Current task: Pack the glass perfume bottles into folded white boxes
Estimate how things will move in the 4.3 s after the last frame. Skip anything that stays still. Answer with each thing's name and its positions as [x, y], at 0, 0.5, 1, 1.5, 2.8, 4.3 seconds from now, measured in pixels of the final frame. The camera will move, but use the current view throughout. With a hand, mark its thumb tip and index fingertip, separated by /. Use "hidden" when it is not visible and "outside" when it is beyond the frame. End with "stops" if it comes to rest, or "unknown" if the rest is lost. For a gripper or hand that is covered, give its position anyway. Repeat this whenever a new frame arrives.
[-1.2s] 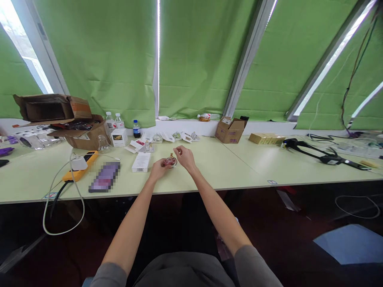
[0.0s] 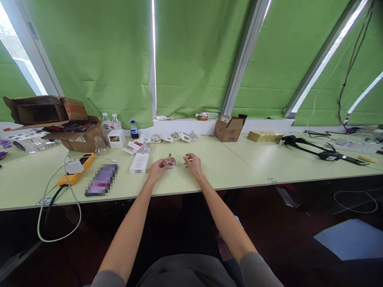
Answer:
gold perfume cap: [187, 160] [184, 162] [180, 153] [171, 150] [171, 153] [170, 155]
right hand: [185, 158]/[185, 156] [183, 161]/[183, 156] [178, 153]/[179, 148] [171, 153]/[169, 148] [171, 157]/[170, 154] [171, 160]/[169, 154]

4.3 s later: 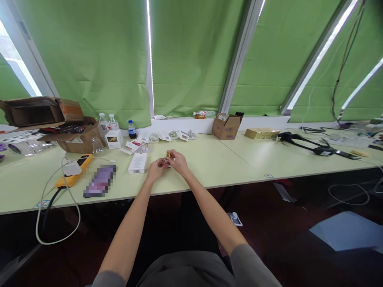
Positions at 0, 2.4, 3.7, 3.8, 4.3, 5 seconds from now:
right hand: [169, 159]/[167, 153] [171, 163]/[172, 150] [172, 161]/[169, 151] [171, 162]/[169, 151] [172, 162]/[171, 156] [175, 160]/[174, 158]

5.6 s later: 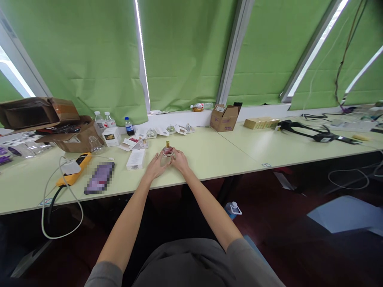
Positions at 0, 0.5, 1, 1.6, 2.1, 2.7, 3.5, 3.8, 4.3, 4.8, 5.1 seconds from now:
white folding perfume box: [136, 159] [136, 159] [137, 157] [151, 158] [157, 158] [157, 158] [158, 155] stops
left hand: [169, 163]/[163, 151] [152, 156]/[151, 151] [137, 158]/[126, 158] [148, 161]/[144, 160] [153, 161]/[152, 163] [153, 162]/[153, 163] [154, 160]/[153, 155] [154, 160]/[153, 155] [154, 160]/[151, 153] [157, 161]/[153, 148] [157, 161]/[154, 151]
right hand: [173, 157]/[173, 148] [177, 152]/[176, 153] [176, 152]/[176, 155] [167, 159]/[166, 161] [163, 162]/[166, 166] [163, 162]/[168, 168] [163, 160]/[164, 156] [163, 160]/[164, 152] [164, 158]/[162, 150] [165, 158]/[162, 155] [165, 158]/[162, 156]

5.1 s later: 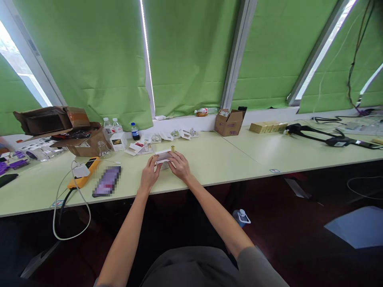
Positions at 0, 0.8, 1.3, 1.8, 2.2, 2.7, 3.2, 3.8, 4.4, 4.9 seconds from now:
round pink glass perfume bottle: [174, 155] [174, 155] [174, 155] [174, 155] [174, 155] [174, 155] [174, 155] [174, 155] [174, 156] [177, 148]
gold perfume cap: [173, 148] [173, 148] [173, 148] [173, 148] [173, 148] [173, 148] [173, 148] [173, 148] [173, 149] [182, 141]
right hand: [169, 163]/[167, 160] [172, 161]/[169, 154] [169, 163]/[170, 151] [169, 162]/[170, 151] [168, 162]/[169, 152] [169, 161]/[170, 151] [172, 159]/[171, 151] [177, 154]/[178, 148] [172, 156]/[175, 157] [178, 147]/[182, 149]

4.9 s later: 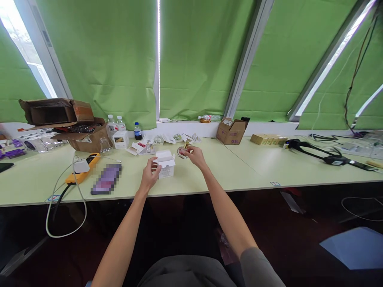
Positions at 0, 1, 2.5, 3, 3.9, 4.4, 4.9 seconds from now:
round pink glass perfume bottle: [183, 152] [169, 153] [167, 158] [166, 158] [164, 162] stops
gold perfume cap: [187, 145] [174, 145] [170, 151] [170, 151] [168, 159] stops
left hand: [161, 167]/[158, 159] [160, 166]/[158, 159] [168, 175]/[164, 166] [166, 172]/[163, 169] stops
right hand: [182, 151]/[186, 154] [171, 153]/[171, 153] [169, 159]/[168, 158] [169, 160]/[170, 158] [167, 166]/[165, 160] stops

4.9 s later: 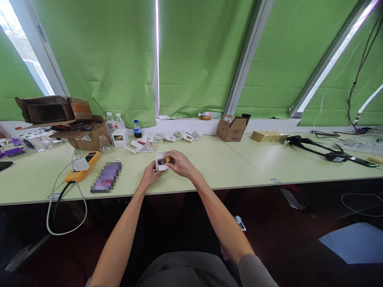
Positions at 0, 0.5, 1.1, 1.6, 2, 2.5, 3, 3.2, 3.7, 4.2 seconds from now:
white folding perfume box: [162, 165] [163, 166] [163, 164] [163, 163] [162, 163] [165, 163] [164, 164] [164, 163] [168, 162] [174, 161]
left hand: [167, 169]/[163, 165] [166, 170]/[164, 165] [166, 170]/[163, 166] [166, 169]/[165, 166] [167, 169]/[165, 168] [167, 169]/[167, 165] [167, 169]/[166, 164] [163, 164]/[164, 161] [169, 165]/[167, 160] [174, 164]/[172, 161]
right hand: [169, 164]/[165, 160] [169, 165]/[166, 162] [167, 164]/[165, 164] [166, 164]/[164, 163] [164, 163]/[163, 163] [173, 161]/[172, 153] [175, 156]/[174, 150] [171, 162]/[172, 153] [173, 165]/[173, 158] [177, 160]/[176, 159]

